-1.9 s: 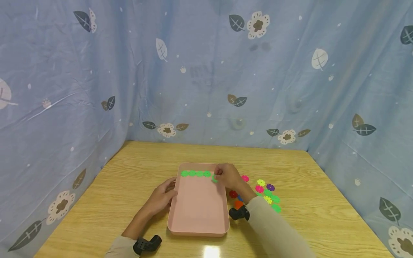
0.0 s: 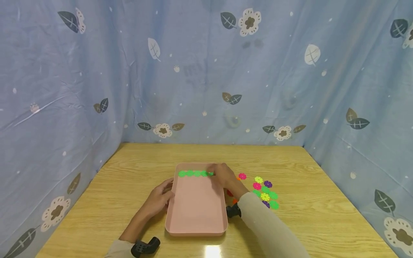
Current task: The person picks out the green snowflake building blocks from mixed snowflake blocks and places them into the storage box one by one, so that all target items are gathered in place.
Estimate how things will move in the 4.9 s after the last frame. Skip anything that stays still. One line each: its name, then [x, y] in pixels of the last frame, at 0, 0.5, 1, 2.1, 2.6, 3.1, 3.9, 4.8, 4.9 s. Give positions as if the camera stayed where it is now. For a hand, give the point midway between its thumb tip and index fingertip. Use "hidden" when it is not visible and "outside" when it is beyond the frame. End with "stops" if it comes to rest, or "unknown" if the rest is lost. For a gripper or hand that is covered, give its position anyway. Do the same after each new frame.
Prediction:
green snowflake block: hidden hidden hidden [249, 196] [249, 196] [249, 196] [248, 196] [245, 186] [243, 185]
right hand: [209, 176] [210, 176] [210, 177] [233, 167] [250, 175] [252, 189] [250, 198] [248, 187] [246, 184]

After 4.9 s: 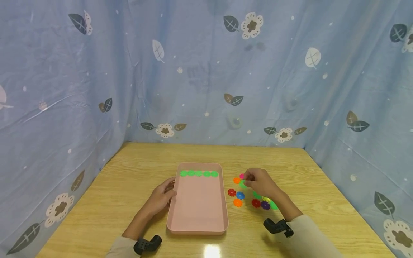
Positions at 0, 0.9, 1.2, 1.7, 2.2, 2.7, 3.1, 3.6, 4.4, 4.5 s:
green snowflake block: [243, 184] [215, 169] [206, 172] [192, 178] [185, 183] [184, 184] [183, 183] stops
right hand: [246, 184] [218, 168] [209, 171] [196, 176] [188, 181] [186, 183] [184, 184] [183, 181] [187, 177] [187, 175]

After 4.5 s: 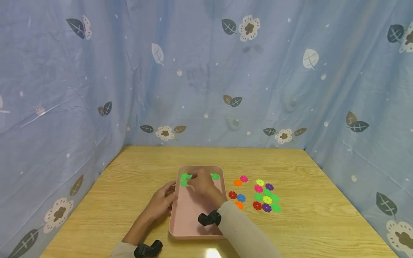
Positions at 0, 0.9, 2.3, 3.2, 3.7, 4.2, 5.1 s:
green snowflake block: [258, 196] [258, 196] [258, 196] [256, 195] [250, 186] [228, 174] [206, 172]
right hand: [187, 178] [216, 172] [260, 198] [260, 197] [253, 186] [230, 174] [208, 173]

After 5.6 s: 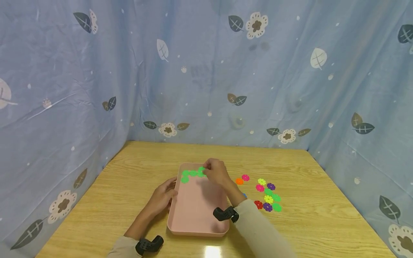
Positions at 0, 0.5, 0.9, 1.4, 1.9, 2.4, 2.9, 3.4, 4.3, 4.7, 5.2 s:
green snowflake block: [201, 171] [198, 172] [193, 179] stops
right hand: [204, 171] [201, 172] [198, 178] [198, 180] [195, 182] [196, 182] [196, 182] [197, 178] [249, 172] [264, 184] [269, 193]

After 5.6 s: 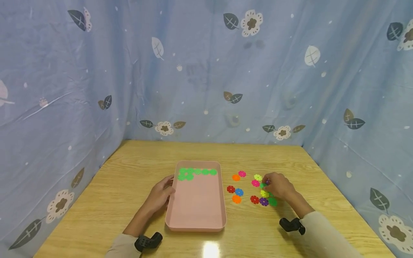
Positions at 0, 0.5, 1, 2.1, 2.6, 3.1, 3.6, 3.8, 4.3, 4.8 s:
green snowflake block: [264, 186] [264, 186] [263, 184] [242, 165] [226, 161] [213, 163] [202, 168] [200, 171] [198, 177] [198, 177]
right hand: [265, 188] [266, 188] [265, 185] [246, 166] [229, 160] [215, 162] [203, 168] [202, 170] [208, 176] [205, 179]

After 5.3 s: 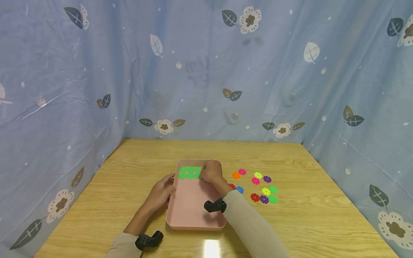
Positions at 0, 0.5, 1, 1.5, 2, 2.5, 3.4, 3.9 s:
green snowflake block: [274, 190] [274, 190] [274, 190] [274, 190] [274, 190] [274, 190] [274, 190] [264, 179]
right hand: [203, 178] [202, 173] [209, 164] [230, 160] [249, 163] [265, 175] [278, 191] [267, 179]

